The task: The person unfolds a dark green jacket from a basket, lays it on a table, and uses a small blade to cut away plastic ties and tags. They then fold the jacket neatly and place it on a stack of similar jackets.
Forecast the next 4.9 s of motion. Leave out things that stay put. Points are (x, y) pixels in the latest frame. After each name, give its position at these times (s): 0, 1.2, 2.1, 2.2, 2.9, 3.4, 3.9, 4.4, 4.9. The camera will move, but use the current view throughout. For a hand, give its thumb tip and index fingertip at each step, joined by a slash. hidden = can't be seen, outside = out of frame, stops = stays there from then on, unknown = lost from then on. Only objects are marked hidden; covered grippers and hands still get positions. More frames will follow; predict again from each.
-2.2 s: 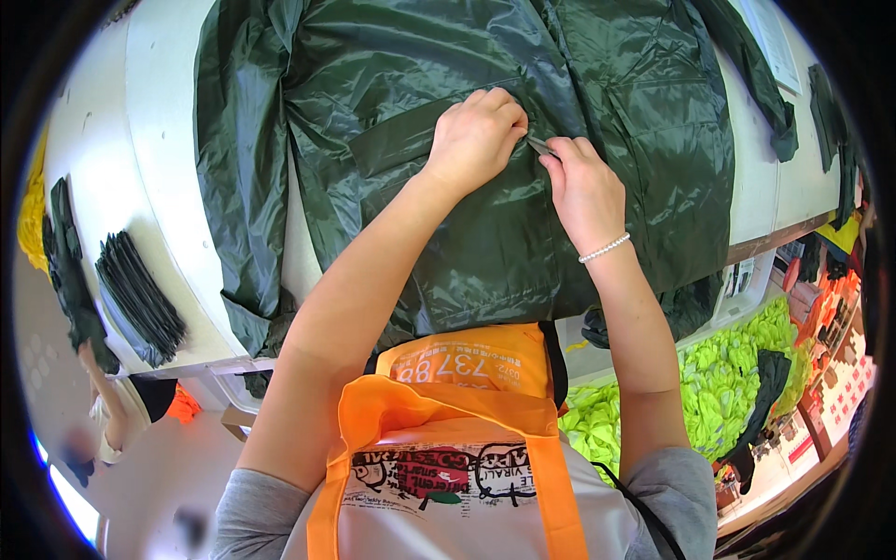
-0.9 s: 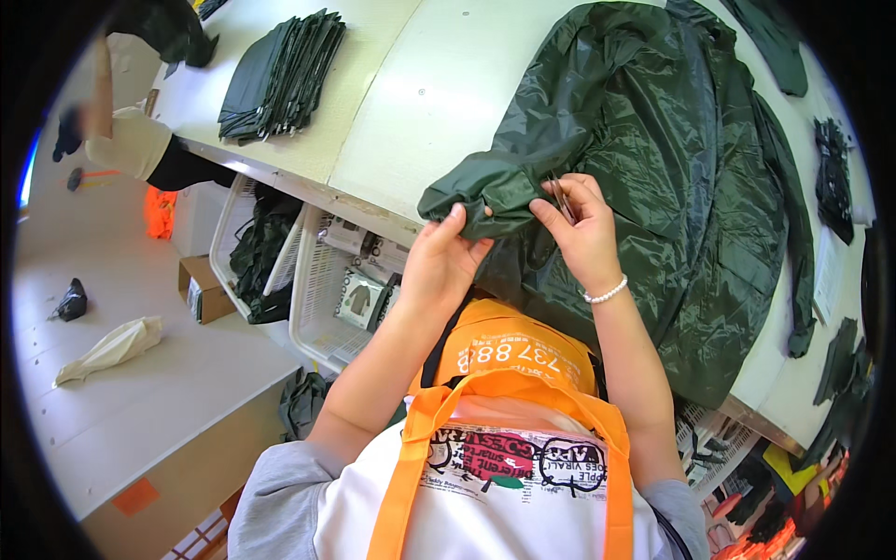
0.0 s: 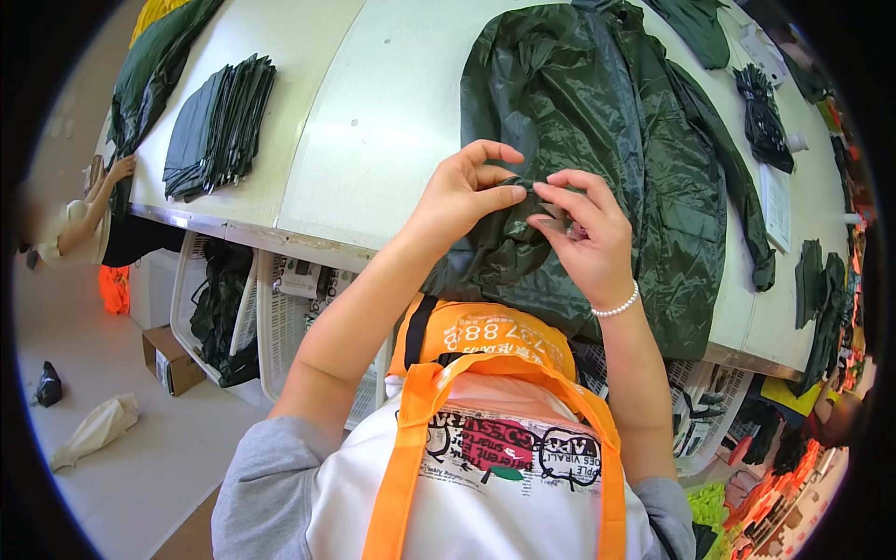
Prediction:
small metal thread snips: (571, 228) (560, 202) hidden hidden (592, 169) (648, 165) (609, 233) (572, 229) (604, 242)
left hand: (516, 194)/(515, 162) (523, 203)/(518, 192) (562, 217)/(542, 172) (542, 230)/(523, 201) (491, 146)/(498, 134) (419, 137)/(408, 144) (491, 192)/(486, 188) (509, 214)/(503, 213) (342, 166)/(338, 152)
right hand: (542, 219)/(540, 187) (549, 209)/(559, 198) (585, 127)/(594, 137) (568, 144)/(571, 147) (544, 184)/(556, 171) (621, 154)/(634, 167) (582, 227)/(608, 225) (552, 241)/(562, 220) (579, 243)/(593, 233)

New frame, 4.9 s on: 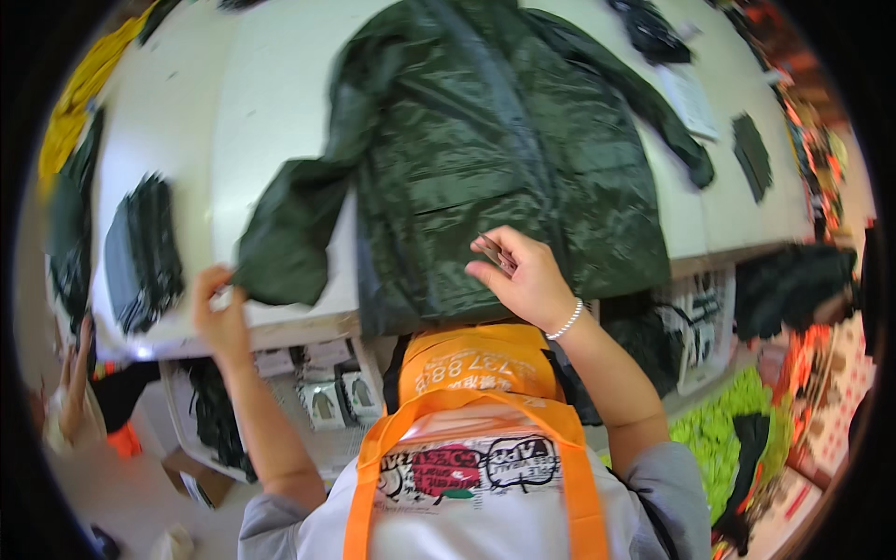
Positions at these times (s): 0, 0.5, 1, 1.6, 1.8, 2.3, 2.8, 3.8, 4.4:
dark green jacket: (483, 147) (540, 145) stops
small metal thread snips: (497, 256) (634, 218) (629, 182) (610, 162) (596, 152) (595, 155) (630, 179) (599, 145) (600, 168)
left hand: (238, 285)/(228, 276) (575, 226)/(561, 182) (591, 168)/(588, 155) (578, 150)/(576, 147) (581, 147)/(580, 144) (580, 146)/(578, 144) (579, 273)/(562, 286) (578, 157)/(578, 149) (579, 164)/(578, 161)
right hand: (471, 270)/(483, 252) (637, 221)/(634, 206) (626, 187)/(627, 175) (610, 167)/(612, 160) (599, 159)/(601, 152) (596, 159)/(599, 156) (632, 187)/(628, 167) (593, 144)/(587, 149) (597, 171)/(597, 167)

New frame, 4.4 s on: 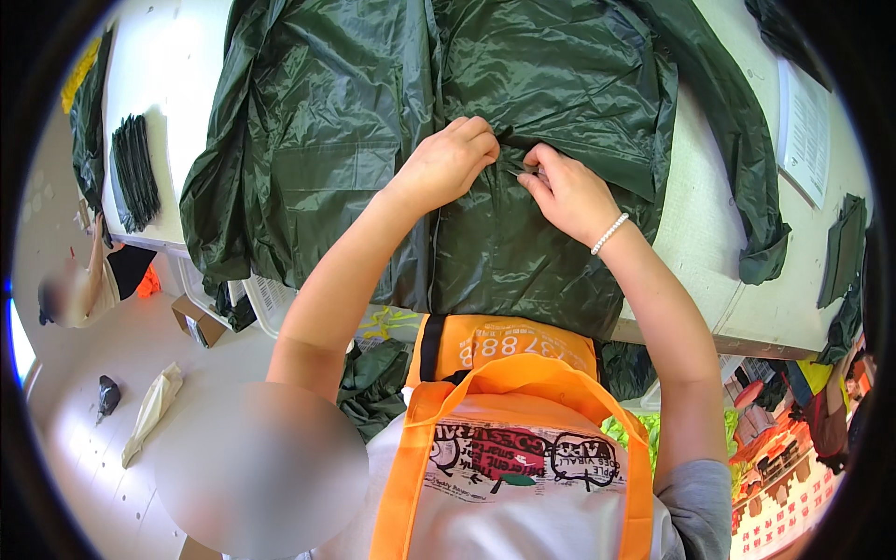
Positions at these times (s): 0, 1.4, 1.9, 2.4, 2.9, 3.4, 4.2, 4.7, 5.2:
dark green jacket: (441, 105) (441, 105) (435, 104) (446, 101) (458, 90) (475, 89) (508, 84) (516, 75) (649, 197)
small metal thread snips: (536, 171) (522, 165) (519, 159) (626, 105) (663, 115) (661, 213) (666, 207) (701, 248) (734, 297)
left hand: (488, 159)/(488, 154) (488, 154)/(489, 147) (483, 160)/(480, 155) (482, 249)/(462, 247) (626, 183)/(630, 162) (628, 138)/(627, 134) (637, 170)/(645, 148) (599, 253)/(592, 228) (720, 300)/(720, 261)
right hand: (523, 177)/(535, 166) (517, 171)/(526, 163) (517, 167)/(528, 158) (611, 114)/(619, 106) (644, 115)/(652, 111) (645, 205)/(649, 205) (654, 203)/(668, 198) (774, 261)/(766, 267) (718, 350)/(739, 346)

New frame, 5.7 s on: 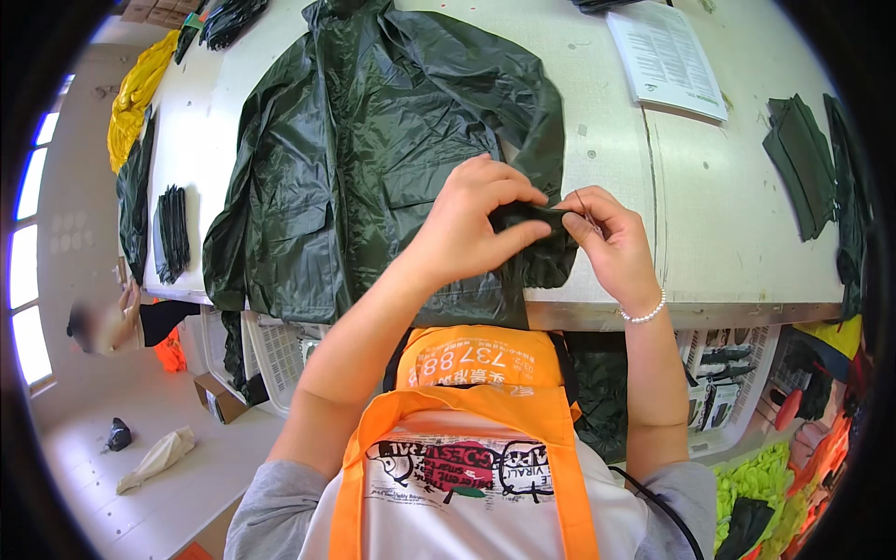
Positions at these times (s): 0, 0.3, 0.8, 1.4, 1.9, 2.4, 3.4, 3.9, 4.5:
dark green jacket: (371, 161) (375, 160) (367, 163) (371, 170) (370, 172) (366, 172) (361, 175) (342, 188) (351, 198)
small metal thread snips: (588, 217) (613, 204) (571, 234) (594, 217) (579, 225) (575, 227) hidden hidden (600, 279)
left hand: (527, 222)/(536, 191) (533, 195)/(530, 213) (528, 192)/(533, 197) (537, 231)/(531, 222) (537, 230)/(529, 223) (537, 235)/(526, 229) (577, 286)/(557, 228) (499, 230)/(488, 220) (489, 243)/(488, 236)
right hand: (562, 218)/(557, 211) (579, 209)/(570, 192) (564, 221)/(564, 212) (564, 209)/(571, 198) (568, 233)/(577, 221) (561, 238)/(571, 222) (598, 161)/(607, 161) (629, 185)/(644, 183) (567, 275)/(576, 259)

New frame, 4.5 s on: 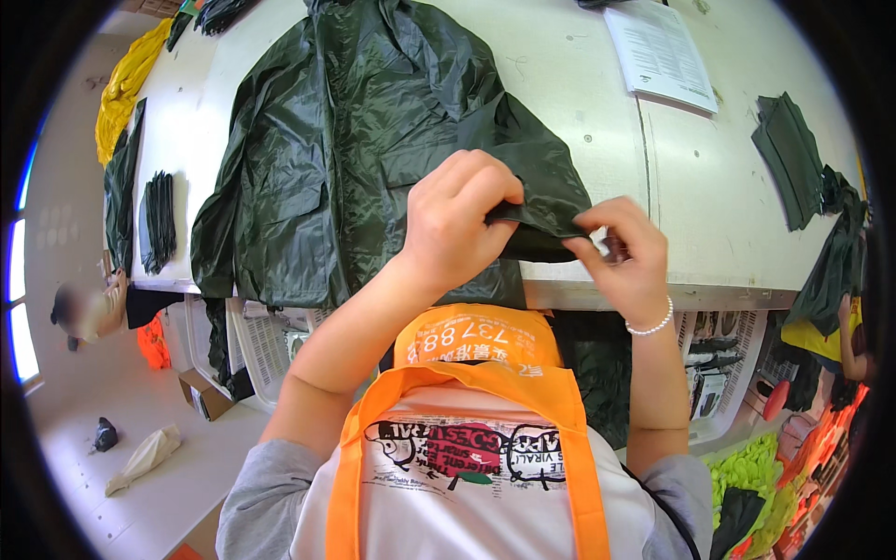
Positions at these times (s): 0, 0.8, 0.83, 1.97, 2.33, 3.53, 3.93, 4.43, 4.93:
dark green jacket: (357, 151) (351, 153) (352, 155) (327, 126) (326, 132) (296, 238) (277, 252) (252, 257) (240, 267)
small metal thread snips: (613, 246) (577, 241) (577, 242) hidden hidden (347, 340) (335, 342) hidden hidden
left hand: (501, 204)/(504, 192) (514, 239)/(501, 238) (515, 240)/(502, 239) (297, 205)/(276, 182) (278, 108)/(257, 98) (331, 337)/(336, 337) (321, 347)/(325, 343) (299, 345)/(304, 343) (283, 339)/(286, 340)
right hand: (578, 242)/(589, 225) (571, 250)/(576, 238) (570, 251)/(576, 240) (415, 207)/(407, 175) (409, 74)/(407, 57) (342, 339)/(338, 334) (333, 334)/(325, 333) (311, 327)/(312, 327) (314, 316)/(326, 311)

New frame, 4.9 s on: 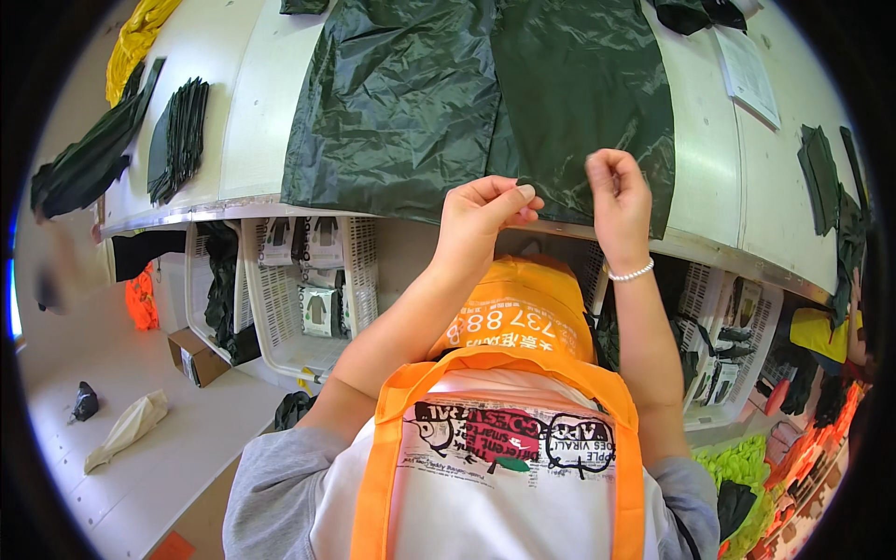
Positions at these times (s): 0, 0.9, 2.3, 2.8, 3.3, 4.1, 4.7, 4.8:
dark green jacket: (490, 70) (472, 59) (469, 78) (464, 81) (472, 76) (468, 60) (478, 56) (479, 56)
small metal thread snips: hidden (560, 165) (524, 233) (498, 214) (520, 165) (502, 144) (519, 138) (525, 137)
left hand: (522, 187)/(525, 192) (523, 181)/(522, 180) (450, 227)/(452, 234) (457, 207)/(466, 216) (470, 209)/(473, 215) (473, 145)/(473, 134) (486, 139)/(489, 129) (490, 140)/(492, 130)
right hand: (586, 161)/(591, 162) (554, 168)/(562, 161) (508, 243)/(510, 217) (493, 224)/(502, 207) (484, 177)/(491, 155) (496, 157)/(510, 133) (498, 142)/(514, 127) (504, 140)/(521, 126)

